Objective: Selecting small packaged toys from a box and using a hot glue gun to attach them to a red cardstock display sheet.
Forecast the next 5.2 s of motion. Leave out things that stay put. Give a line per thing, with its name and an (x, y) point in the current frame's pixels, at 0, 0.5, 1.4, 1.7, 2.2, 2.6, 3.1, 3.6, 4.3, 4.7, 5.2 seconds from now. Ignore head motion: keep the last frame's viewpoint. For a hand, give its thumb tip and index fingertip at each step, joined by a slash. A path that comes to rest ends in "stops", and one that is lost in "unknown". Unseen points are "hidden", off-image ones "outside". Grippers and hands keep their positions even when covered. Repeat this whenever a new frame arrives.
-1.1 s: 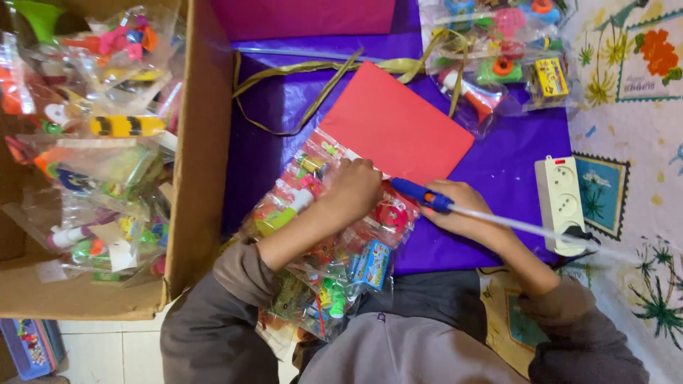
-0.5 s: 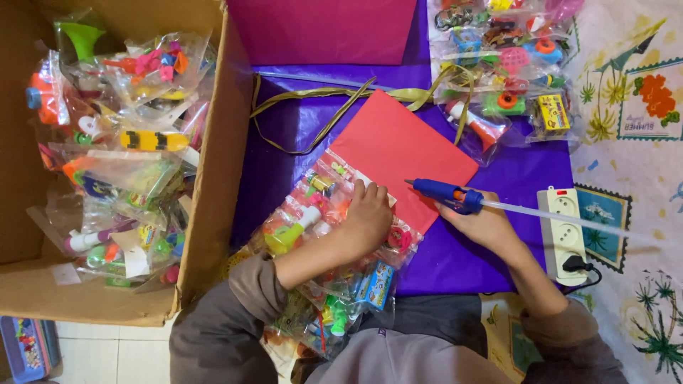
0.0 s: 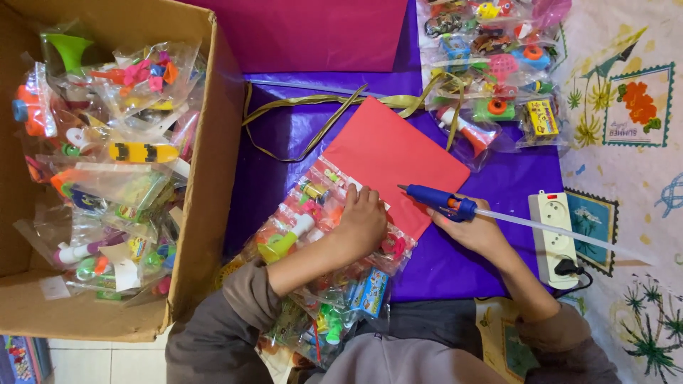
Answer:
blue hot glue gun: (443, 204) (448, 207) (458, 223) (452, 231) (431, 226) (430, 231) (430, 228) (437, 215) (463, 215) (477, 216) (474, 213)
left hand: (383, 224)/(376, 206) (382, 218)/(381, 208) (378, 215)/(382, 205) (382, 206)/(379, 202) (385, 208)/(383, 207) (385, 211)/(383, 211) (379, 216)/(379, 211) (382, 215)/(384, 206) (388, 220)/(384, 208) (381, 218)/(369, 204) (375, 206)/(360, 195)
right hand: (426, 212)/(426, 205) (429, 219)/(426, 213) (441, 228)/(446, 231) (436, 232)/(442, 238) (422, 238)/(431, 230) (423, 237)/(434, 228) (431, 235)/(436, 222) (450, 230)/(443, 211) (480, 238)/(478, 210) (486, 240)/(494, 210) (400, 223)/(385, 198)

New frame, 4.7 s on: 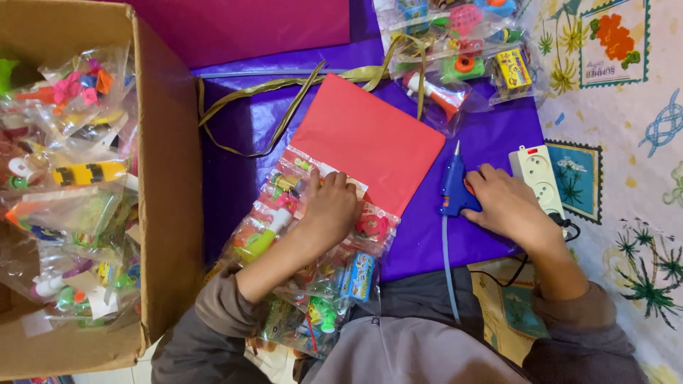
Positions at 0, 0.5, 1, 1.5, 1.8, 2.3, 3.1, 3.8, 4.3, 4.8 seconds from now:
blue hot glue gun: (457, 192) (451, 191) (451, 191) (451, 191) (451, 191) (451, 191) (451, 191) (451, 204) (384, 187) (356, 162)
left hand: (361, 204)/(348, 191) (354, 193)/(338, 183) (349, 193)/(338, 182) (351, 197)/(338, 182) (350, 197)/(337, 185) (344, 193)/(336, 187) (349, 196)/(333, 180) (344, 195)/(335, 188) (337, 200)/(331, 187) (320, 202)/(317, 180)
right hand: (469, 215)/(475, 183) (381, 208)/(363, 184) (382, 205)/(364, 188) (382, 201)/(372, 190) (369, 199)/(350, 183) (370, 202)/(356, 186) (416, 223)/(418, 203) (469, 227)/(464, 192) (416, 198)/(398, 170) (393, 166)/(372, 148)

